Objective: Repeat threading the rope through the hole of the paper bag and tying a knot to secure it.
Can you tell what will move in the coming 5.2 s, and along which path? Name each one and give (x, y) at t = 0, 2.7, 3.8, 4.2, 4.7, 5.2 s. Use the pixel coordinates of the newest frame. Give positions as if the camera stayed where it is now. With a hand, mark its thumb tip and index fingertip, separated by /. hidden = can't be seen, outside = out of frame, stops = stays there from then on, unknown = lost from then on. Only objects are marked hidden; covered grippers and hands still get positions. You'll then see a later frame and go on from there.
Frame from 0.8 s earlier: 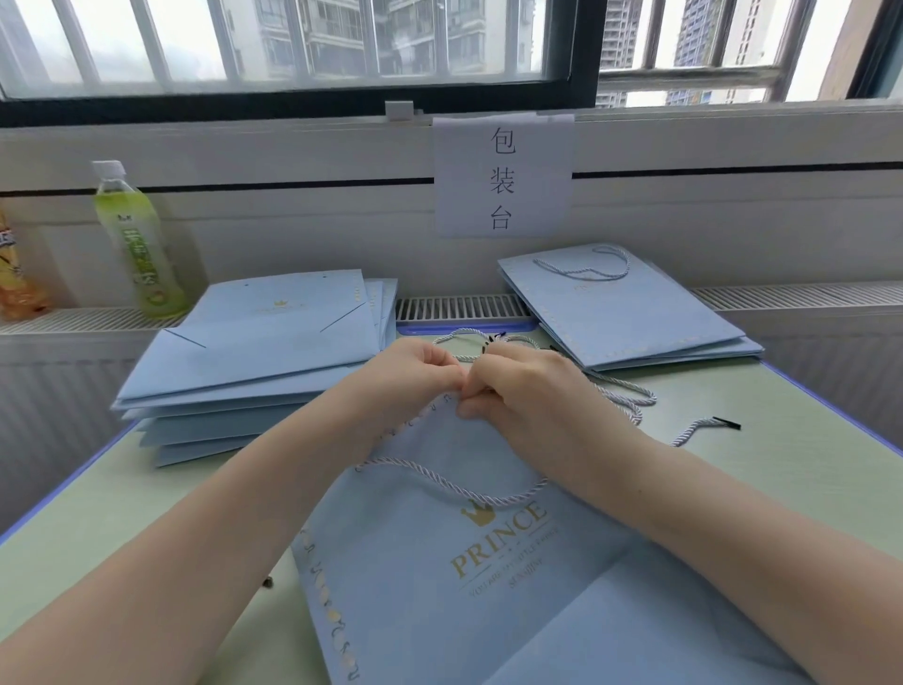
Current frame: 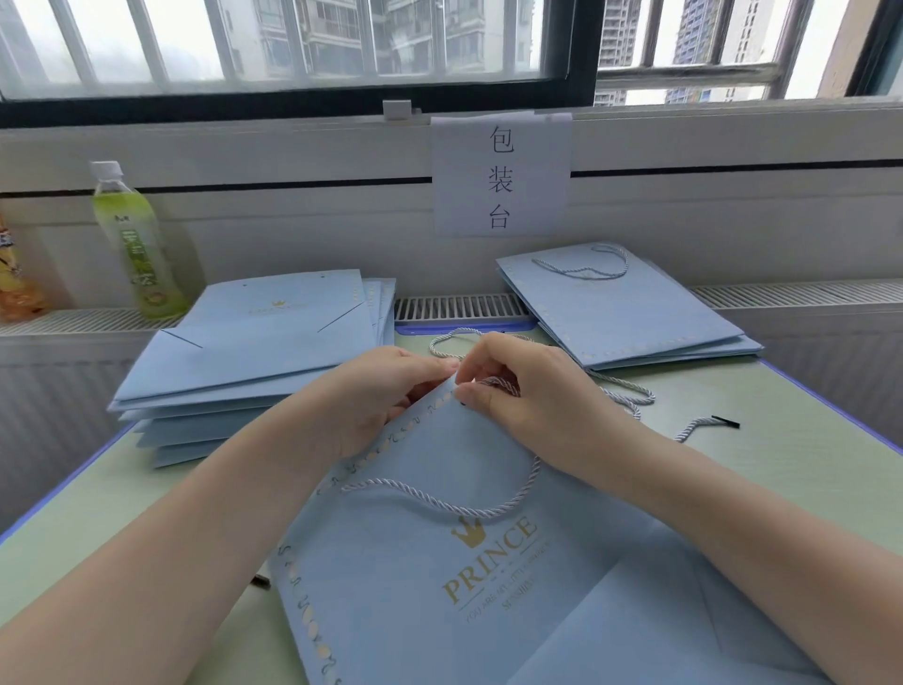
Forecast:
light blue paper bag: (536, 593) (499, 360) (520, 477) (588, 554) stops
twisted silver rope with black tips: hidden hidden (610, 292) (571, 265) (495, 320) (481, 304)
left hand: (462, 365)/(464, 401) (267, 197)/(363, 226) (392, 324)/(378, 290) (444, 369)/(433, 362) (517, 336)/(506, 344) (351, 257)/(397, 287)
right hand: (456, 389)/(455, 384) (579, 289)/(567, 290) (619, 217)/(599, 205) (574, 245)/(555, 215) (502, 306)/(482, 307) (523, 311)/(526, 347)

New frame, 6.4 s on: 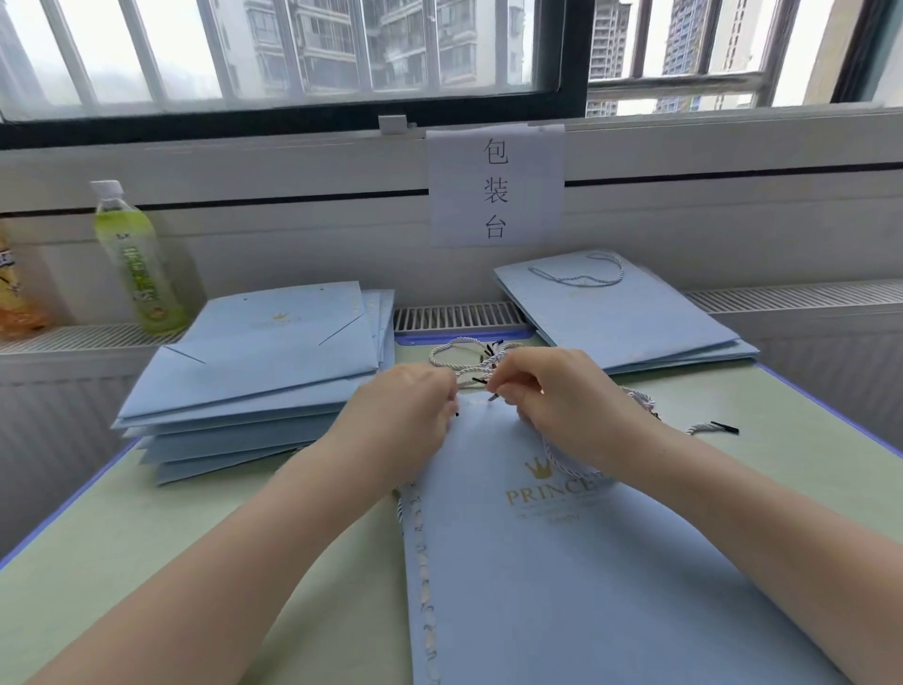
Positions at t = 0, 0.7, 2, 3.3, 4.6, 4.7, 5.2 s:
light blue paper bag: (586, 565) (579, 562) (573, 577) (579, 587) (575, 567) stops
twisted silver rope with black tips: (578, 473) (646, 416) (583, 491) (574, 490) (470, 360) (476, 337) (534, 468)
left hand: (448, 384)/(449, 381) (428, 345)/(415, 379) (462, 367)/(428, 390) (479, 348)/(471, 395) (495, 342)/(502, 362) (479, 329)/(490, 357) (483, 405)/(473, 377)
right hand: (501, 381)/(488, 387) (465, 386)/(454, 381) (480, 398)/(466, 410) (457, 407)/(459, 402) (508, 329)/(487, 337) (512, 337)/(504, 354) (539, 370)/(495, 370)

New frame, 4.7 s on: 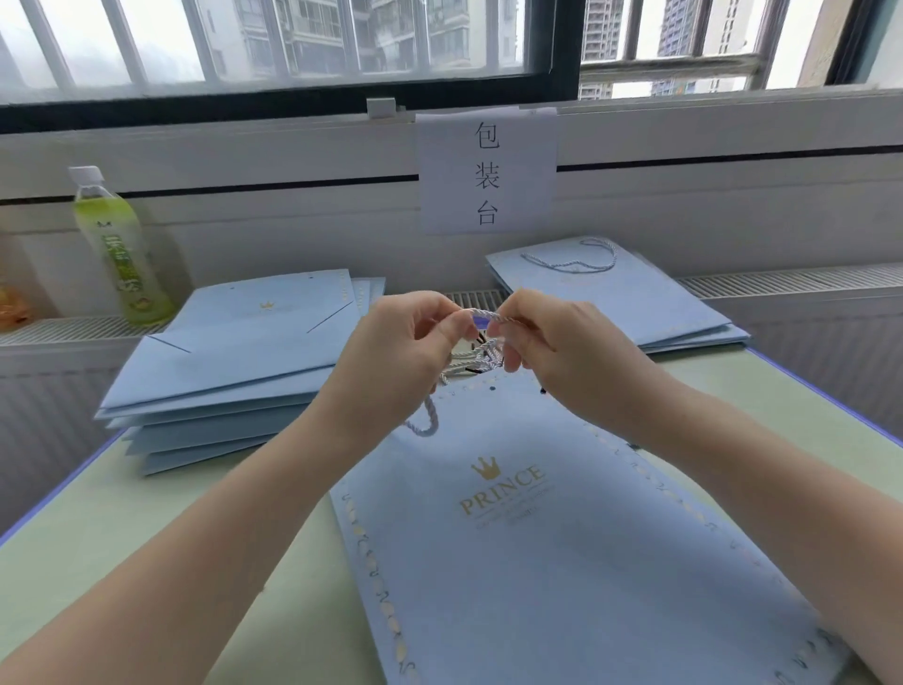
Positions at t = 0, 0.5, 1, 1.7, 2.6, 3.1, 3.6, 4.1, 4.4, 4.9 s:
light blue paper bag: (564, 551) (567, 553) (556, 565) (559, 571) (549, 579) (546, 587) (554, 596) (555, 601) (556, 599) (586, 538)
twisted silver rope with black tips: (466, 322) (524, 453) (508, 465) (502, 455) (485, 478) (482, 482) (483, 491) (475, 505) (467, 441) (551, 320)
left hand: (468, 314)/(479, 342) (473, 391)/(464, 364) (467, 370)/(444, 378) (462, 370)/(462, 378) (466, 387)/(456, 390) (442, 372)/(430, 384) (456, 408)/(475, 391) (447, 422)/(454, 405) (444, 407)/(446, 397) (470, 347)/(449, 368)
right hand: (502, 322)/(494, 340) (530, 356)/(485, 356) (487, 367)/(471, 376) (488, 375)/(495, 385) (476, 400)/(485, 402) (455, 373)/(459, 385) (462, 381)/(463, 376) (460, 382)/(452, 387) (481, 330)/(475, 341) (609, 238)/(588, 238)

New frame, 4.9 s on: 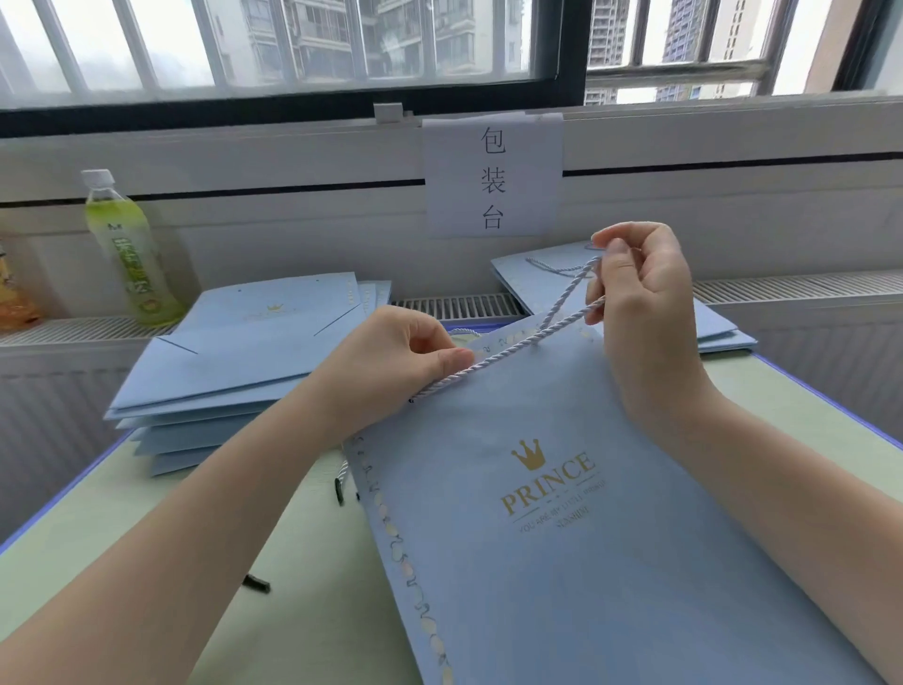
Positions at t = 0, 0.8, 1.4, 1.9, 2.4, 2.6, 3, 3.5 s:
light blue paper bag: (593, 544) (547, 394) (465, 305) (479, 279) (618, 294) (608, 291) stops
twisted silver rope with black tips: (557, 325) (534, 329) (431, 263) (438, 260) (582, 278) (576, 274) stops
left hand: (476, 351)/(455, 372) (478, 327)/(413, 233) (367, 310)/(383, 314) (402, 309)/(418, 314) (451, 368)/(461, 357) (450, 370)/(461, 365) (384, 341)/(397, 319) (382, 351)/(331, 348)
right hand: (616, 244)/(595, 244) (654, 254)/(633, 276) (579, 296)/(548, 296) (541, 314)/(522, 322) (638, 327)/(633, 324) (627, 345)/(625, 340) (489, 379)/(484, 374) (484, 392)/(463, 393)

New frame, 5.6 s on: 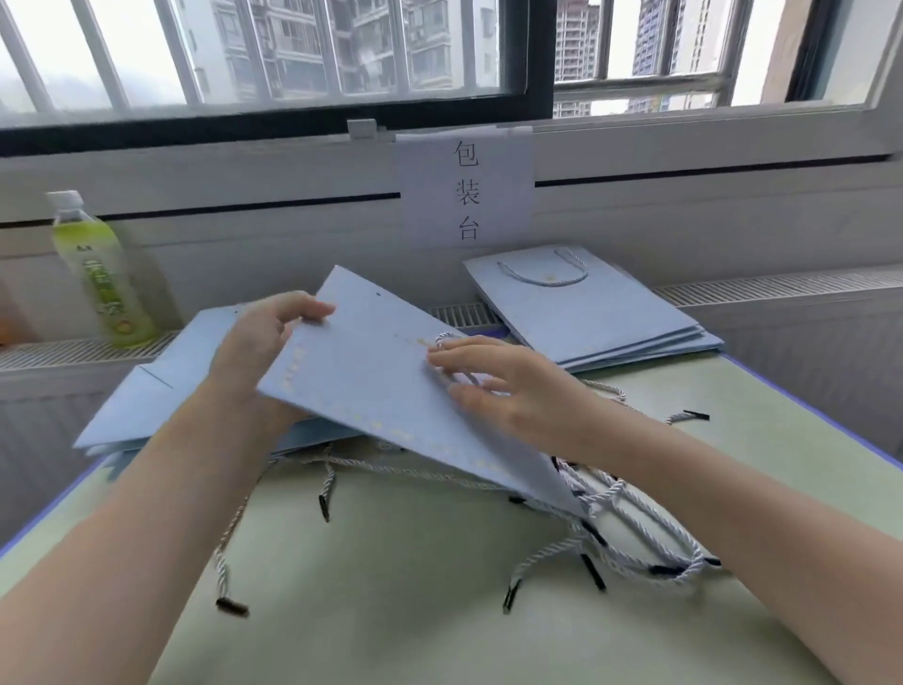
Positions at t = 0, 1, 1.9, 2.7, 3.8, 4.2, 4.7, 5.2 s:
light blue paper bag: (409, 388) (497, 441) (542, 562) (542, 562) (559, 571) (559, 572) (567, 571) (570, 587)
twisted silver rope with black tips: (459, 353) (603, 318) (457, 375) (479, 337) (598, 416) (584, 409) (472, 418) (475, 396)
left hand: (331, 312)/(345, 323) (384, 371)/(405, 381) (496, 398)/(478, 373) (433, 337)/(467, 372) (441, 400)/(436, 389) (409, 367)/(411, 396) (427, 351)/(397, 400) (432, 343)/(401, 411)
right hand: (449, 384)/(424, 357) (609, 273)/(577, 258) (456, 362)/(432, 348) (482, 331)/(471, 328) (468, 400)/(467, 404) (448, 407)/(451, 411) (447, 421)/(465, 425) (430, 433)/(433, 404)

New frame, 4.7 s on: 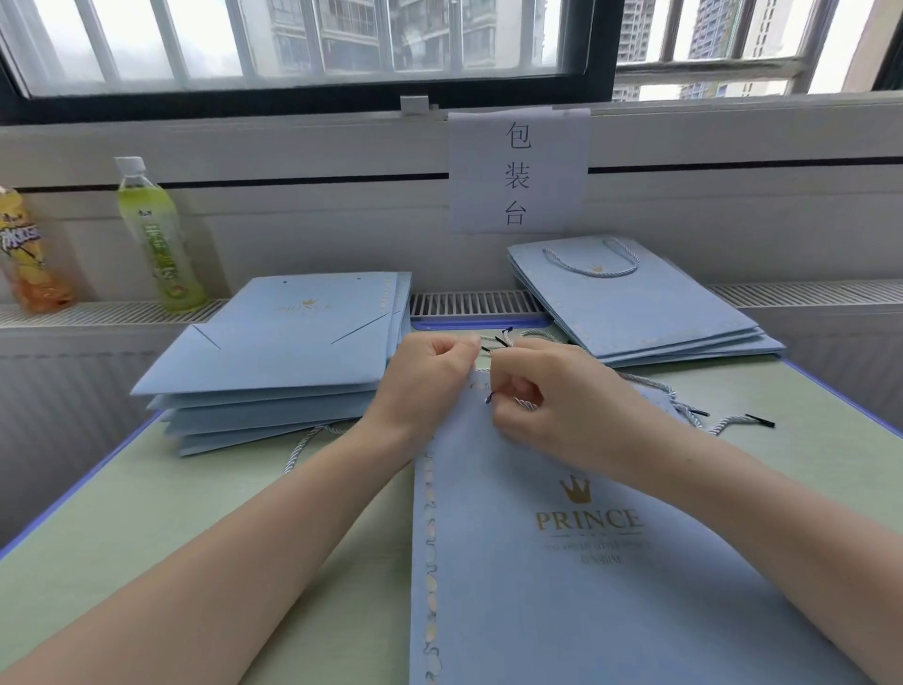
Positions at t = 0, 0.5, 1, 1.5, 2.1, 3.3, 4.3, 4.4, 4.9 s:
light blue paper bag: (614, 565) (618, 581) (618, 576) (611, 576) (615, 571) (603, 553) (586, 566) (583, 567) (563, 576)
twisted silver rope with black tips: (522, 403) (526, 380) (513, 375) (521, 385) (506, 371) (521, 316) (538, 401) (552, 401) (518, 516)
left hand: (477, 333)/(445, 379) (484, 324)/(451, 389) (503, 336)/(443, 393) (511, 348)/(497, 387) (511, 344)/(452, 386) (515, 318)/(529, 335) (523, 404)/(506, 374) (521, 387)/(500, 368) (492, 377)/(480, 388)
right hand: (495, 403)/(515, 408) (478, 414)/(483, 386) (495, 376)/(499, 376) (482, 424)/(478, 396) (511, 341)/(549, 332) (528, 309)/(514, 306) (533, 317)/(517, 280) (540, 299)/(520, 302) (497, 356)/(535, 386)

